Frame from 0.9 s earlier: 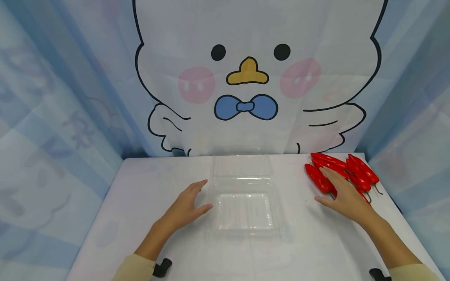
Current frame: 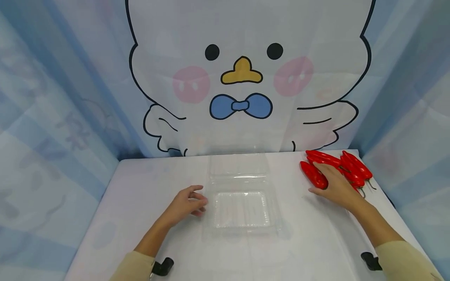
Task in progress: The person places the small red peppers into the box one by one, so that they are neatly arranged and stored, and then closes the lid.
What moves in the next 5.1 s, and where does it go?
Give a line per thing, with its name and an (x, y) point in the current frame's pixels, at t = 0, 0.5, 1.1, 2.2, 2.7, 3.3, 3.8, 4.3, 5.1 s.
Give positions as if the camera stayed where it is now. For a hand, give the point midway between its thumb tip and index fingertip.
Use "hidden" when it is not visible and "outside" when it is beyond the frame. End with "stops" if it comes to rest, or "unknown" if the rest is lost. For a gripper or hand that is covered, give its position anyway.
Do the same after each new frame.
small red pepper: (314, 175) (314, 175) (312, 173) (311, 173) (311, 173) (309, 172) (308, 172) (302, 170) (280, 176)
right hand: (312, 178) (311, 177) (310, 177) (310, 177) (310, 177) (311, 174) (312, 175) (306, 173) (287, 177)

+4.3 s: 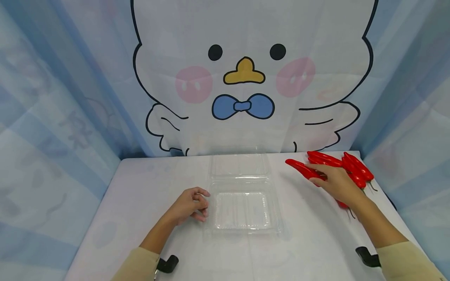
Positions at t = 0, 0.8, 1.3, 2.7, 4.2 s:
small red pepper: (304, 169) (283, 173) (266, 179) (240, 194) (236, 195)
right hand: (308, 173) (289, 177) (273, 182) (245, 194) (241, 195)

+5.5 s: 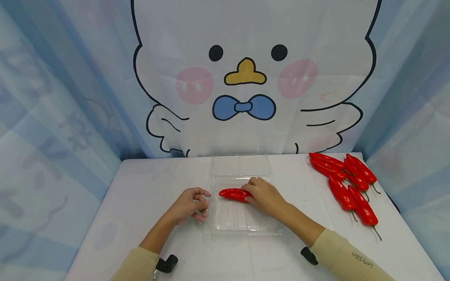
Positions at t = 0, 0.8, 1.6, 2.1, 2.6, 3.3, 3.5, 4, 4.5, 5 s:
right hand: (245, 194) (247, 193) (276, 182) (301, 182) (324, 184) (337, 189) (339, 189) (340, 193) (336, 192) (335, 193)

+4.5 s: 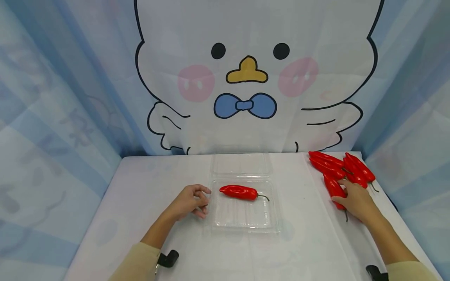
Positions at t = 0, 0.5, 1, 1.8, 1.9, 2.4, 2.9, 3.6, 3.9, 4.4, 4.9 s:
small red pepper: (335, 191) (336, 191) (334, 190) (329, 184) (327, 183) (320, 179) (308, 175) (293, 174) (284, 175) (266, 180) (251, 186)
right hand: (335, 191) (334, 192) (333, 192) (330, 187) (329, 187) (323, 182) (312, 178) (296, 176) (287, 178) (270, 183) (255, 189)

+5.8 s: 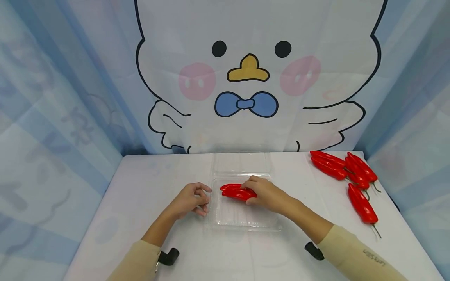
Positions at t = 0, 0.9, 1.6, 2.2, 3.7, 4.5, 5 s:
right hand: (245, 196) (243, 200) (242, 201) (243, 200) (243, 199) (249, 195) (270, 188)

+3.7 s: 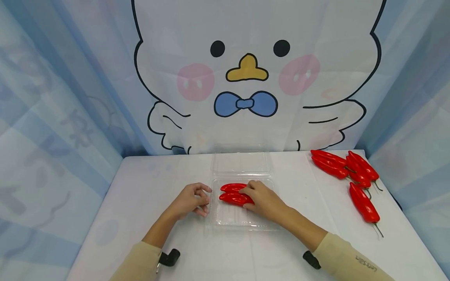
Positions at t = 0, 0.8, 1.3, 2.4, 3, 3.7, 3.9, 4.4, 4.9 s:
right hand: (243, 199) (249, 195) (270, 188) (333, 187) (360, 196) (362, 202) stops

